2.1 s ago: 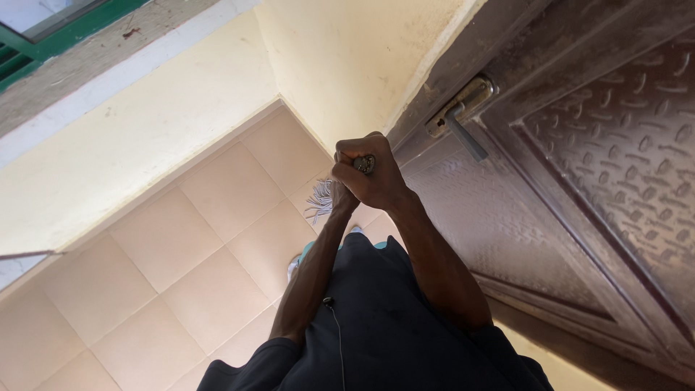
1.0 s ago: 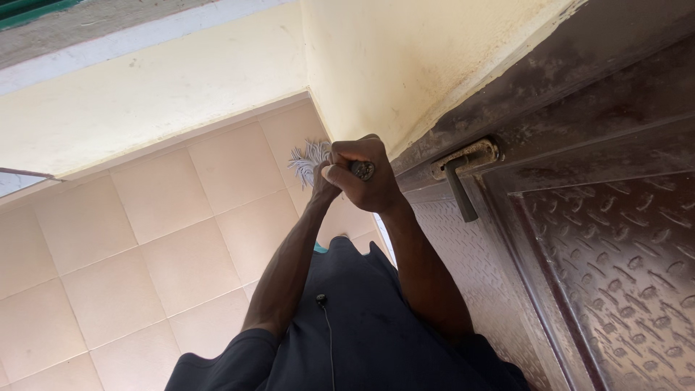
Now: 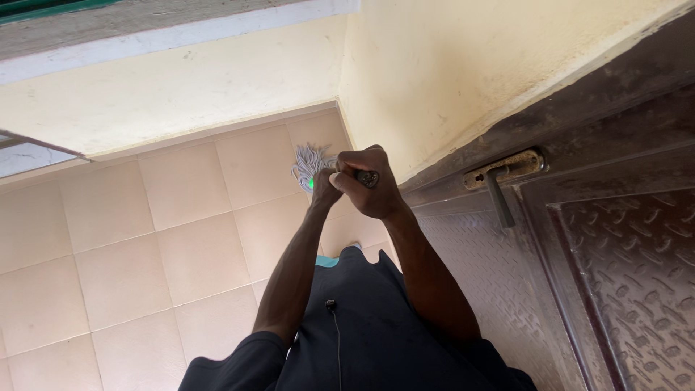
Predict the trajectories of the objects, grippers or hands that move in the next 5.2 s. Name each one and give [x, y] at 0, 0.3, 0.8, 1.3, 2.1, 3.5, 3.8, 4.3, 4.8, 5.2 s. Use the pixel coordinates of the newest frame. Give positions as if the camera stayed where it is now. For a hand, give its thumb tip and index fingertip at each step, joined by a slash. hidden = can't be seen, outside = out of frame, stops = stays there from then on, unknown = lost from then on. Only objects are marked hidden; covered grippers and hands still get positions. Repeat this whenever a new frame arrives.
string mop with green patterned handle: [329, 174] [321, 206] [284, 196] [279, 194] [252, 214] [211, 201] [214, 188] [219, 179] [225, 143] [240, 139]
left hand: [348, 178]/[340, 179] [341, 204]/[337, 205] [317, 190]/[310, 191] [311, 190]/[304, 193] [292, 203]/[287, 203] [268, 186]/[263, 176] [266, 177]/[261, 171] [268, 172]/[264, 171] [267, 142]/[264, 148] [281, 147]/[277, 151]
right hand: [337, 179]/[362, 183] [321, 181]/[344, 191] [268, 205]/[293, 208] [257, 196]/[282, 199] [222, 217]/[239, 225] [153, 217]/[171, 222] [158, 193]/[180, 199] [163, 161]/[180, 169] [172, 143]/[191, 147] [199, 92]/[214, 101]

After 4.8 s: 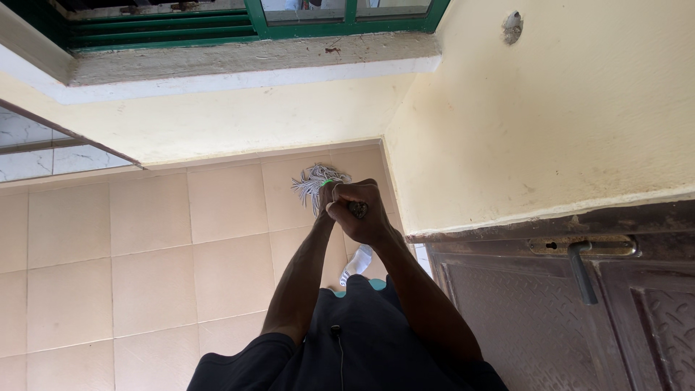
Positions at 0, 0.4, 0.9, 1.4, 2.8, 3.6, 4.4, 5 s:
string mop with green patterned handle: [331, 193] [351, 193] [353, 163] [370, 158] [339, 128] [306, 92] [347, 59] [373, 46]
left hand: [348, 187]/[342, 192] [365, 195]/[359, 198] [367, 169]/[357, 172] [378, 166]/[372, 168] [352, 148]/[349, 150] [332, 112]/[323, 120] [362, 88]/[353, 95] [389, 69]/[379, 70]
right hand: [331, 207]/[349, 214] [366, 167]/[380, 177] [370, 149]/[388, 156] [391, 122]/[407, 129] [349, 63]/[365, 73] [304, 42]/[321, 48] outside outside

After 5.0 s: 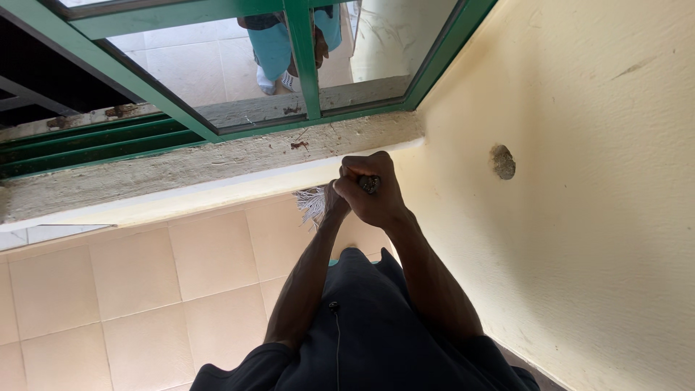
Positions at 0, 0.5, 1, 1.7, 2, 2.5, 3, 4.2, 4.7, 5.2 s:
string mop with green patterned handle: [337, 195] [338, 191] [379, 178] [401, 203] [398, 210] [392, 208] [378, 248] [411, 274] [420, 283] [408, 311]
left hand: [363, 181]/[353, 176] [364, 173]/[359, 166] [390, 157]/[396, 167] [426, 203]/[420, 195] [416, 211]/[407, 207] [409, 216]/[399, 214] [387, 249]/[386, 247] [425, 264]/[412, 263] [428, 270]/[417, 270] [409, 289]/[404, 292]
right hand: [342, 179]/[363, 186] [342, 171]/[363, 179] [392, 155]/[410, 167] [428, 183]/[442, 203] [432, 194]/[445, 214] [426, 206]/[435, 227] [414, 243]/[419, 272] [455, 292]/[463, 324] [472, 297]/[478, 327] [452, 334]/[468, 365]

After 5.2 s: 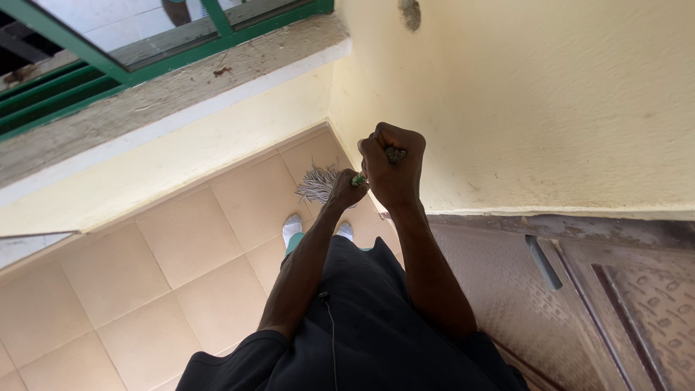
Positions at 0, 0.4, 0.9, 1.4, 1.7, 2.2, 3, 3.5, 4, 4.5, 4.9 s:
string mop with green patterned handle: [352, 181] [309, 190] [222, 187] [150, 185] [126, 186] [120, 153] [142, 123] [144, 136] [139, 123] [153, 120] [135, 134]
left hand: [364, 184]/[360, 188] [330, 186]/[328, 190] [268, 171]/[254, 165] [204, 167]/[201, 173] [189, 161]/[180, 162] [158, 138]/[156, 143] [167, 118]/[167, 129] [176, 127]/[183, 138] [167, 119]/[176, 129] [176, 115]/[187, 125] [156, 124]/[167, 134]
right hand: [365, 142]/[384, 164] [297, 159]/[324, 175] [164, 194]/[197, 186] [61, 200]/[91, 188] [27, 191]/[52, 175] [8, 133]/[26, 106] [31, 88]/[48, 64] [40, 96]/[59, 71] [33, 83]/[49, 66] [32, 89]/[49, 71] [49, 92]/[64, 72]

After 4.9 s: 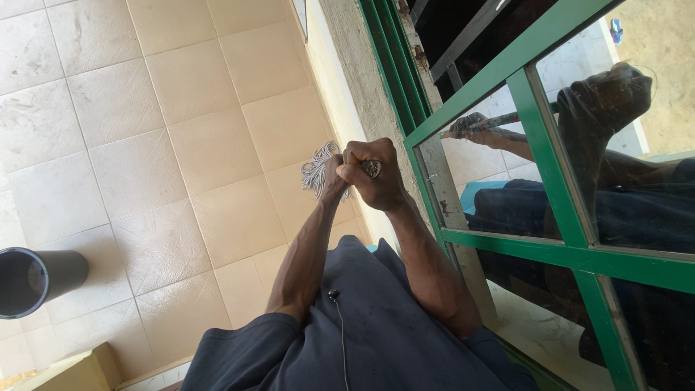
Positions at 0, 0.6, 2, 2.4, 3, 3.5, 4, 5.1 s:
string mop with green patterned handle: [337, 171] [351, 203] [336, 221] [310, 209] [292, 201] [290, 212] [274, 199] [250, 216]
left hand: [360, 163]/[352, 168] [362, 199]/[360, 201] [349, 207]/[348, 210] [332, 194]/[328, 196] [317, 188]/[314, 192] [318, 199]/[315, 205] [308, 182]/[298, 194] [286, 202]/[280, 204]
right hand: [342, 166]/[361, 175] [364, 174]/[381, 191] [340, 205]/[358, 217] [306, 199]/[323, 210] [278, 187]/[297, 198] [286, 198]/[307, 215] [271, 216]/[294, 227] [220, 236]/[245, 236]

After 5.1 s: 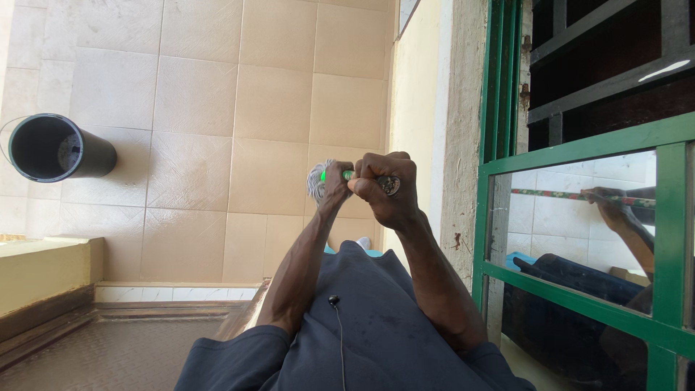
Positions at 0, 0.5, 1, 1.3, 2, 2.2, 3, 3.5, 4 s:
string mop with green patterned handle: [344, 176] [336, 163] [323, 178] [302, 161] [295, 179] [294, 189] [265, 161] [266, 182] [249, 163]
left hand: [359, 178]/[352, 177] [356, 163]/[346, 166] [342, 179]/[337, 179] [326, 162]/[317, 162] [320, 176]/[319, 179] [319, 185]/[317, 188] [298, 157]/[291, 158] [297, 174]/[295, 178] [288, 158]/[282, 161]
right hand: [356, 180]/[379, 190] [350, 162]/[368, 176] [329, 162]/[344, 175] [295, 160]/[317, 169] [281, 147]/[295, 164] [277, 159]/[292, 174] [246, 166]/[268, 172] [236, 147]/[253, 160] [215, 150]/[238, 151]

